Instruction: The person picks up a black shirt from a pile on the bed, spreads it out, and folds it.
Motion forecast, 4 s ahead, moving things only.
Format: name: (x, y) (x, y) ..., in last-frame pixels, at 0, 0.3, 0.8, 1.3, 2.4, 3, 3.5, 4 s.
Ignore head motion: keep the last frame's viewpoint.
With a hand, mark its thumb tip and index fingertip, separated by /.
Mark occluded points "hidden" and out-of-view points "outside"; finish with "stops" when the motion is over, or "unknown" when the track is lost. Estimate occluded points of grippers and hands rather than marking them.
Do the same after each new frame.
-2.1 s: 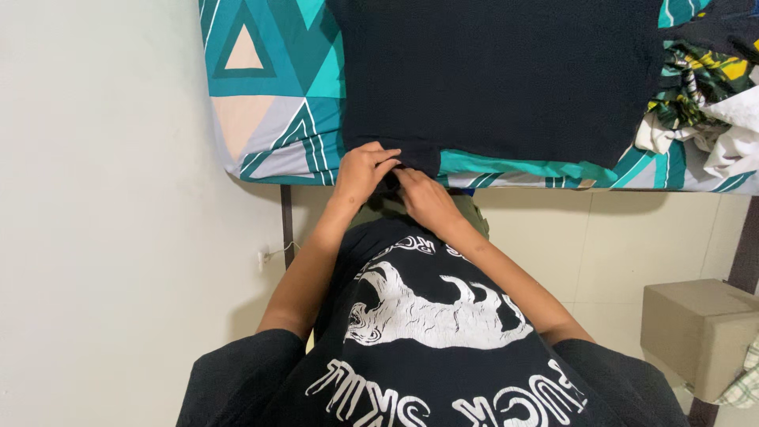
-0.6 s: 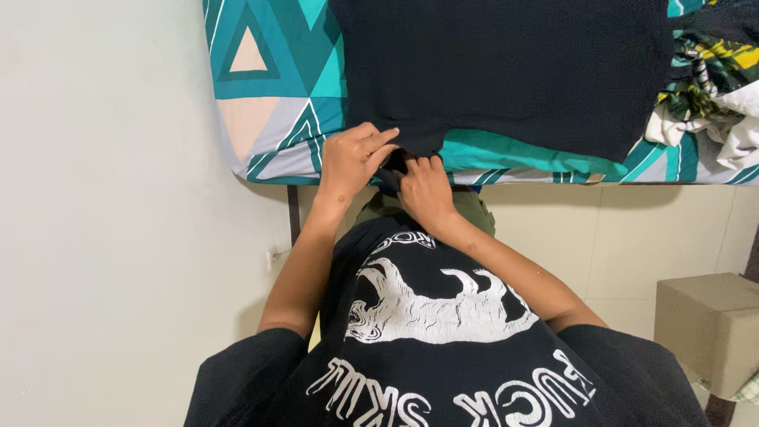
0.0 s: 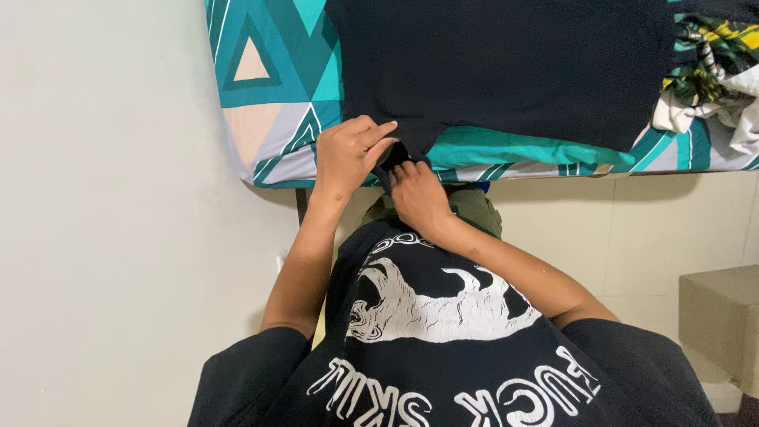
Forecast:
left hand: (395, 140)/(393, 123) (398, 142)/(398, 127) (393, 142)/(391, 128) (398, 149)/(395, 133) (428, 209)/(427, 199) (361, 142)/(360, 140) (351, 147)/(353, 144) (351, 147)/(350, 150)
right hand: (399, 190)/(399, 174) (383, 190)/(383, 172) (387, 205)/(391, 172) (376, 216)/(382, 177) (394, 216)/(387, 201) (382, 220)/(397, 227) (449, 172)/(437, 158) (444, 164)/(437, 157)

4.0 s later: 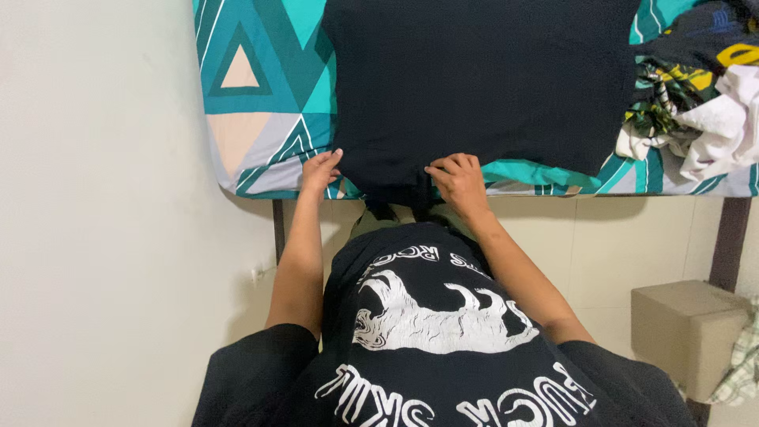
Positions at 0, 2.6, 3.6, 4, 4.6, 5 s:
black t-shirt: (480, 74) hidden (475, 38) (489, 45) (482, 62) (472, 58)

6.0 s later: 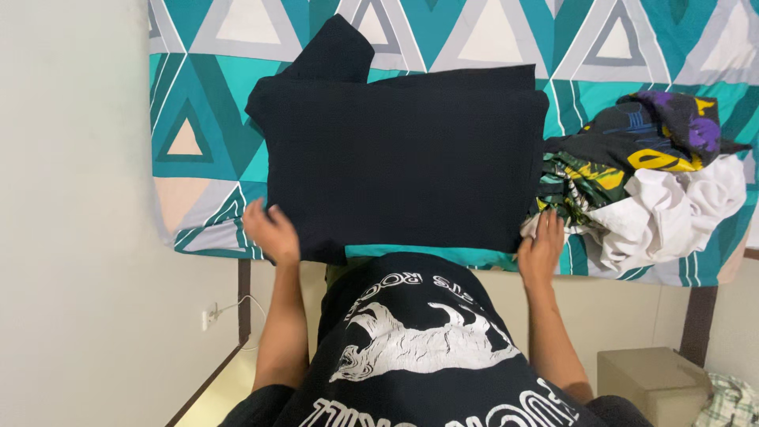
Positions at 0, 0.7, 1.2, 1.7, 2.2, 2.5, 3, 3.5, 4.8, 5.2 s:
left hand: (278, 207)/(265, 199) (366, 195)/(346, 166) (325, 154)/(312, 135) (401, 154)/(387, 132) (282, 151)/(269, 138) (378, 155)/(375, 136) (327, 174)/(314, 150) (318, 184)/(305, 163) (393, 207)/(384, 178) (296, 220)/(276, 215)
right hand: (528, 237)/(539, 209) (455, 197)/(465, 169) (466, 155)/(486, 131) (440, 148)/(441, 126) (554, 146)/(558, 143) (440, 152)/(450, 123) (493, 155)/(502, 133) (465, 160)/(482, 133) (409, 213)/(409, 181) (504, 234)/(526, 211)

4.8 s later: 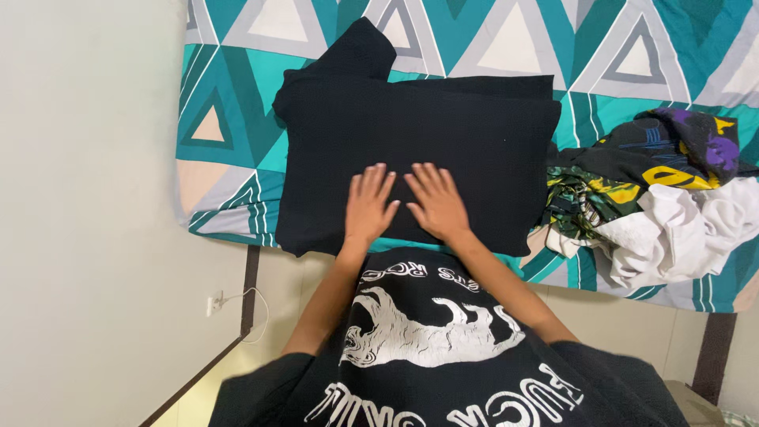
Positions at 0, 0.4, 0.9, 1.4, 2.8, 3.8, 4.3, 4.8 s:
black t-shirt: (415, 159) (415, 159) (416, 160) (412, 157) (417, 146) (449, 34) (431, 101) (415, 120)
left hand: (395, 199)/(388, 170) (301, 208)/(282, 203) (304, 258)/(303, 255) (256, 213)/(257, 211) (286, 181)/(287, 192) outside (224, 128)/(218, 130) (244, 159)/(243, 160)
right hand: (411, 205)/(413, 174) (504, 233)/(526, 211) (514, 254)/(517, 245) (547, 218)/(549, 213) (541, 194)/(539, 198) (735, 4)/(721, 4) (619, 173)/(626, 183) (594, 161)/(592, 174)

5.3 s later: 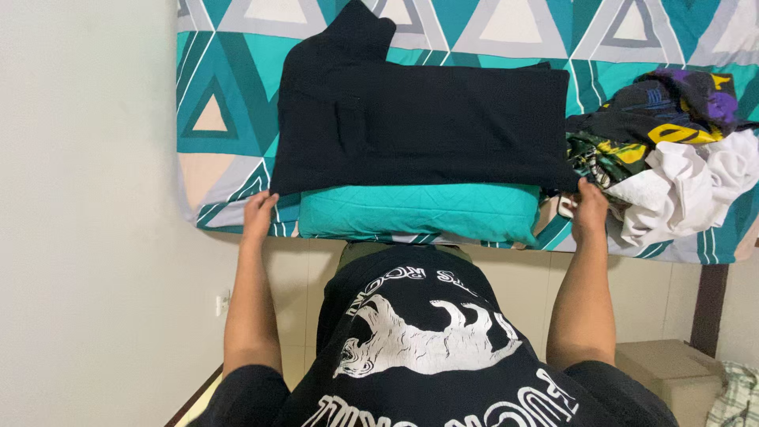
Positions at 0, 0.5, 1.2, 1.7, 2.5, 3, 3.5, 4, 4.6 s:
black t-shirt: (421, 125) (432, 85) (426, 130) (424, 132) (420, 131) (422, 132) (418, 142) (423, 140) (427, 146)
left hand: (276, 193)/(275, 190) (239, 82)/(240, 95) (275, 197)/(274, 195) (281, 190)/(273, 186) (291, 175)/(284, 187) (292, 178)/(285, 189) (286, 185)/(279, 188) (286, 195)/(283, 197) (301, 184)/(306, 179)
right hand: (583, 177)/(575, 184) (651, 83)/(638, 88) (579, 200)/(574, 204) (560, 199)/(550, 202) (559, 144)/(543, 150) (576, 95)/(554, 107) (556, 75)/(563, 68) (415, 144)/(412, 137) (361, 151)/(370, 146)

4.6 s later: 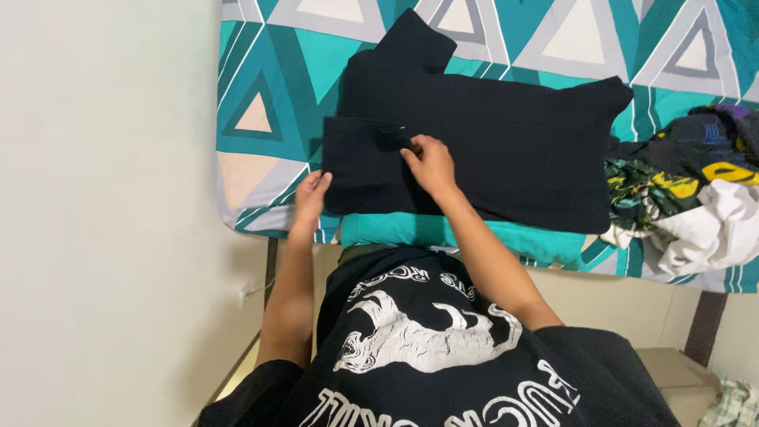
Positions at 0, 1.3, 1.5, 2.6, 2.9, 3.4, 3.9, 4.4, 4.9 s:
black t-shirt: (468, 148) (451, 120) (458, 126) (444, 137) (450, 133) (450, 137) (447, 144) (461, 138) (472, 142)
left hand: (330, 178)/(334, 173) (275, 167)/(277, 177) (267, 179)/(271, 178) (290, 176)/(290, 192) (262, 164)/(264, 171) (252, 132)/(279, 136) (311, 176)/(300, 175) (318, 163)/(322, 144) (344, 149)/(339, 131)
right hand: (402, 151)/(411, 145) (594, 186)/(597, 184) (607, 199)/(608, 194) (579, 200)/(570, 200) (594, 207)/(587, 200) (584, 173)/(574, 177) (579, 180)/(579, 183) (448, 144)/(449, 135) (418, 114)/(425, 112)

